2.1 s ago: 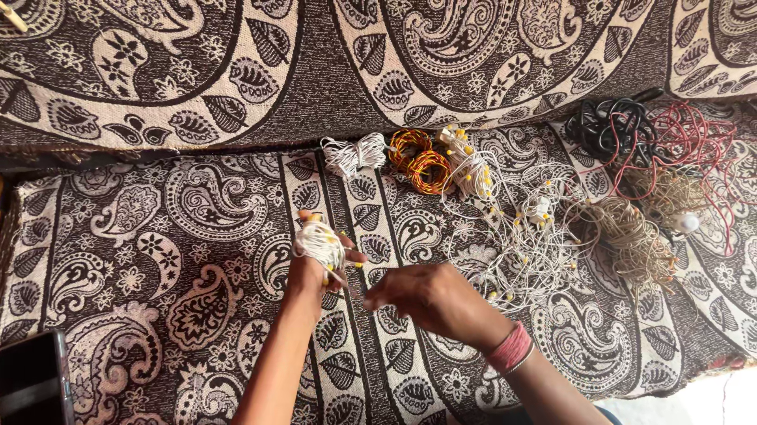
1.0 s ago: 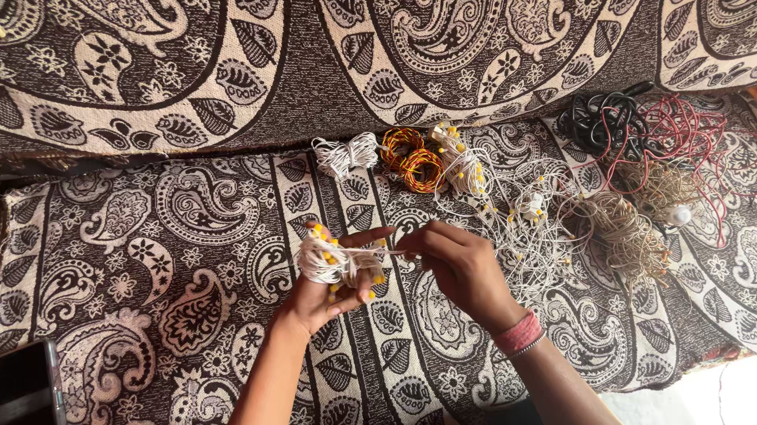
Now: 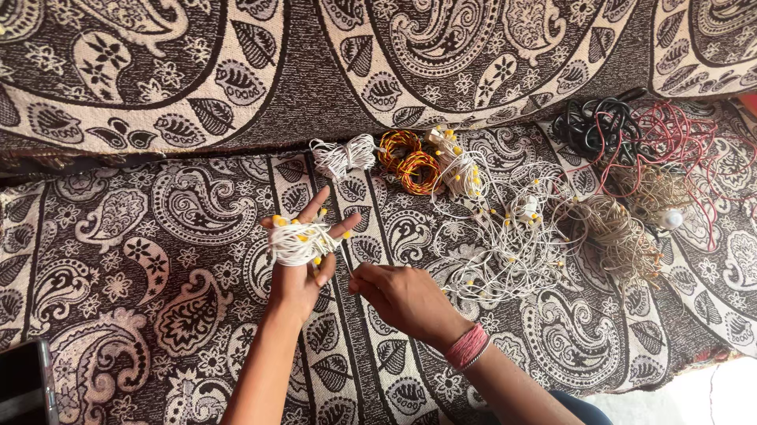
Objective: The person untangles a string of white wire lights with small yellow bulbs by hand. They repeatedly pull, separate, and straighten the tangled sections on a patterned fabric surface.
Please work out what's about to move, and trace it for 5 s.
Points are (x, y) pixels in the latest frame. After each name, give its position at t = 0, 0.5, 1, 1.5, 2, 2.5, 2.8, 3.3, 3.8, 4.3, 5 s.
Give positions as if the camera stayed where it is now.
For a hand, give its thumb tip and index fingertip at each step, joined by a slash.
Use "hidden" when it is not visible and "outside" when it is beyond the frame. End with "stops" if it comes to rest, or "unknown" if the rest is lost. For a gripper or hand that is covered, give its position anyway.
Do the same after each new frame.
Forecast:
white string lights with yellow bulbs: (302, 242) (348, 266) (345, 264) (321, 244) (300, 237) (337, 263) (315, 245) (322, 252) (319, 251) (321, 251) (292, 241)
left hand: (283, 213)/(326, 193) (355, 254)/(367, 256) (354, 261)/(358, 241) (314, 227)/(328, 225) (297, 217)/(332, 222) (319, 231)/(352, 270) (282, 214)/(319, 251) (305, 220)/(337, 255) (293, 217)/(329, 251) (299, 218)/(333, 251) (266, 213)/(303, 235)
right hand: (353, 285)/(358, 286) (420, 220)/(395, 220) (354, 297)/(335, 278) (337, 314)/(339, 300) (399, 259)/(393, 244) (444, 219)/(441, 210) (454, 228)/(448, 198) (382, 253)/(380, 241) (388, 247)/(373, 226) (380, 261)/(373, 256) (398, 241)/(395, 238)

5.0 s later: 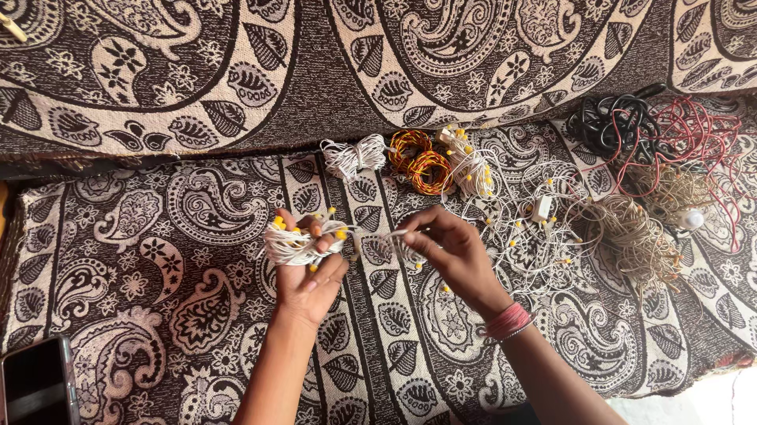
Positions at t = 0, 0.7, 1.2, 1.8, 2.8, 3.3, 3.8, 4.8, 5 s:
white string lights with yellow bulbs: (302, 242) (271, 241) (144, 254) (265, 282) (213, 271) (365, 305) (314, 277) (232, 259) (174, 261)
left hand: (276, 215)/(312, 236) (236, 213)/(272, 230) (118, 233)/(139, 243) (216, 256)/(273, 257) (203, 240)/(185, 201) (371, 300)/(365, 280) (303, 250)/(331, 254) (212, 232)/(234, 209) (154, 235)/(169, 208)
right hand: (407, 241)/(404, 238) (382, 282)/(376, 248) (591, 203)/(608, 179) (391, 327)/(391, 287) (347, 318)/(346, 310) (388, 280)/(378, 278) (352, 327)/(348, 311) (403, 241)/(397, 240) (383, 251)/(381, 249)

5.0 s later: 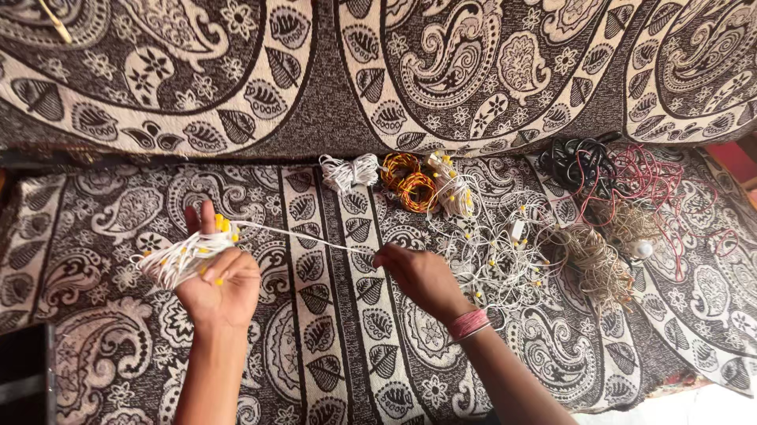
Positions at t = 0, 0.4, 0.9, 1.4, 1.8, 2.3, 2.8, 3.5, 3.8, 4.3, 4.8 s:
white string lights with yellow bulbs: (189, 254) (197, 255) (248, 245) (335, 281) (325, 272) (322, 275) (266, 247) (292, 291) (195, 265) (236, 258) (308, 280)
left hand: (172, 230)/(188, 207) (180, 236)/(208, 234) (251, 223)/(246, 194) (311, 270)/(332, 250) (313, 264)/(318, 249) (310, 278)/(330, 251) (263, 225)/(294, 230) (251, 256)/(273, 271) (179, 239)/(205, 224) (242, 237)/(245, 245) (284, 251)/(335, 240)
right hand: (377, 258)/(375, 257) (382, 267)/(378, 263) (399, 283)/(389, 286) (406, 267)/(381, 251) (367, 300)/(344, 294) (360, 301)/(335, 299) (390, 297)/(377, 285) (544, 251)/(543, 233) (526, 259)/(527, 246) (516, 233)/(514, 222) (339, 288)/(348, 248)

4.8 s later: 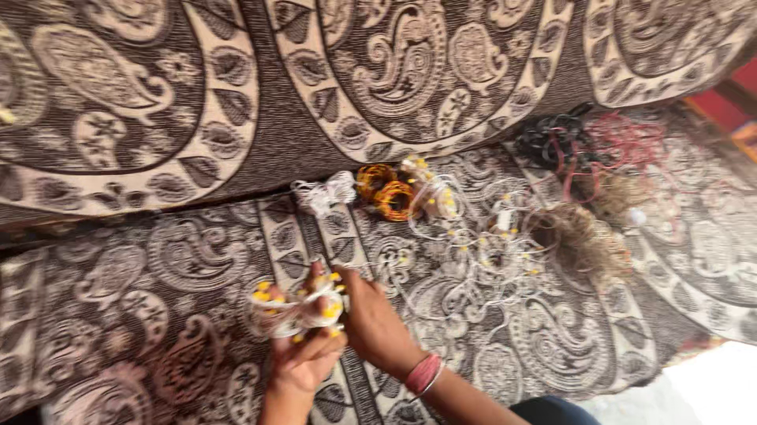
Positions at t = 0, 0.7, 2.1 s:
white string lights with yellow bulbs: (298, 309) (264, 304) (345, 318)
left hand: (269, 286)/(317, 264) (256, 281)/(265, 251) (335, 320)/(341, 282)
right hand: (332, 311)/(333, 269) (337, 343)/(338, 336) (355, 288)/(347, 297)

